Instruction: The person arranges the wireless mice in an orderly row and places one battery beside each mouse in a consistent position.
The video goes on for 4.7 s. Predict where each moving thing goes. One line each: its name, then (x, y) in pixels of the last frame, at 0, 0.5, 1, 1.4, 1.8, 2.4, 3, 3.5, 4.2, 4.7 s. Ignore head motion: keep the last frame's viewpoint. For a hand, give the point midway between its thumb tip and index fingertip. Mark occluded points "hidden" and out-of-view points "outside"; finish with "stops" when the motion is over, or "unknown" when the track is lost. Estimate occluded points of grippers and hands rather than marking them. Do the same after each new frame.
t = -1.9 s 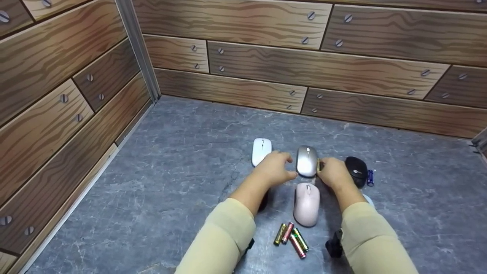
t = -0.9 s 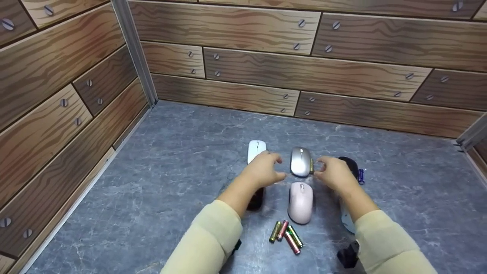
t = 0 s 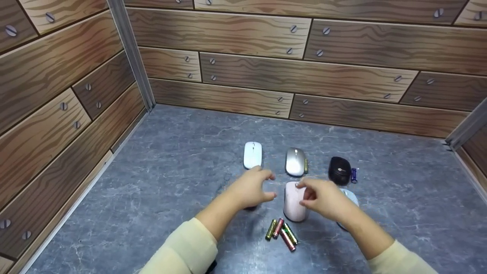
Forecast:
green battery: (291, 234) (291, 234) (292, 236) (294, 241) (296, 242) (298, 238) (297, 222) (292, 210) (277, 179) (268, 169)
left hand: (282, 189) (280, 202) (279, 204) (279, 207) (279, 207) (278, 208) (276, 204) (271, 200) (256, 182) (250, 174)
right hand: (304, 198) (297, 231) (298, 237) (300, 242) (303, 243) (305, 240) (304, 226) (298, 214) (283, 184) (275, 172)

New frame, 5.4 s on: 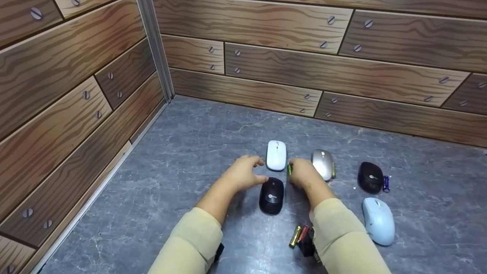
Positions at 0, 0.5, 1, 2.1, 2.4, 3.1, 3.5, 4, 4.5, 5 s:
green battery: (290, 170) (288, 162) stops
left hand: (272, 175) (272, 173) (271, 172) (274, 174) (276, 176) (282, 185) (284, 187) (286, 190) (286, 193) (287, 197)
right hand: (297, 177) (295, 171) (296, 166) (306, 162) (310, 169) (313, 193) (317, 213) (322, 243) (319, 250) (316, 257)

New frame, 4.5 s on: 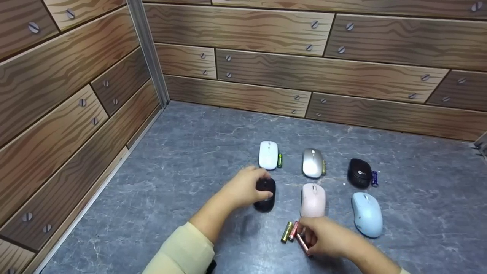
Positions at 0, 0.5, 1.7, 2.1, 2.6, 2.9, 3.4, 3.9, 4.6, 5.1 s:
red battery: (304, 244) (302, 249) (305, 257) (305, 256) (305, 235) (297, 211) (283, 196) (279, 196) stops
left hand: (277, 190) (278, 194) (277, 205) (278, 208) (278, 206) (276, 201) (273, 193) stops
right hand: (310, 244) (307, 251) (310, 260) (311, 259) (309, 236) (301, 215) (288, 201) (285, 201) (283, 197) (284, 196)

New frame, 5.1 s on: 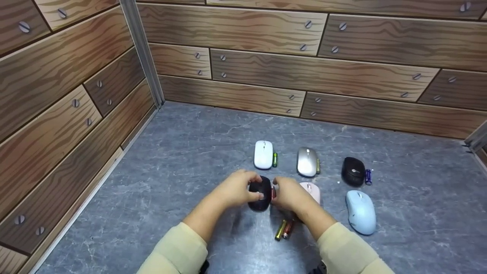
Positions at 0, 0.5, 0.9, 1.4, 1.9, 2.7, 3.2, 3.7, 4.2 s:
red battery: (288, 229) (288, 229) (288, 229) hidden hidden (291, 230) (300, 211) (315, 199) (326, 202)
left hand: (268, 192) (271, 196) (275, 200) (277, 202) (279, 203) (281, 203) (285, 198) (293, 192) (302, 192)
right hand: (279, 195) (288, 206) (294, 226) (293, 231) (297, 232) (299, 229) (307, 216) (322, 205) (331, 208)

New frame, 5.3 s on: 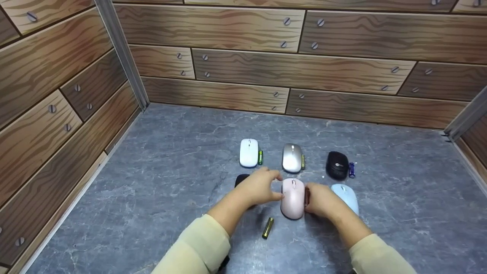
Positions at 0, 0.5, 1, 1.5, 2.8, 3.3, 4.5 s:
gold and black battery: (268, 228) (268, 228) (268, 228) (268, 228) (267, 229) (266, 229) (289, 208)
left hand: (288, 191) (288, 192) (287, 192) (283, 193) (271, 209) (266, 214) (275, 207)
right hand: (311, 204) (311, 204) (314, 200) (306, 199) (273, 230) (274, 230) (295, 215)

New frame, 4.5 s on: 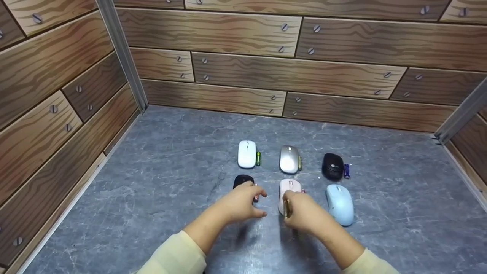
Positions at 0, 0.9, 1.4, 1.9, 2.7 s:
gold and black battery: (286, 208) (326, 190) (351, 190) (358, 196) hidden
left hand: (273, 207) (301, 191) (312, 189) (311, 191) unknown
right hand: (293, 214) (329, 194) (353, 195) (362, 201) unknown

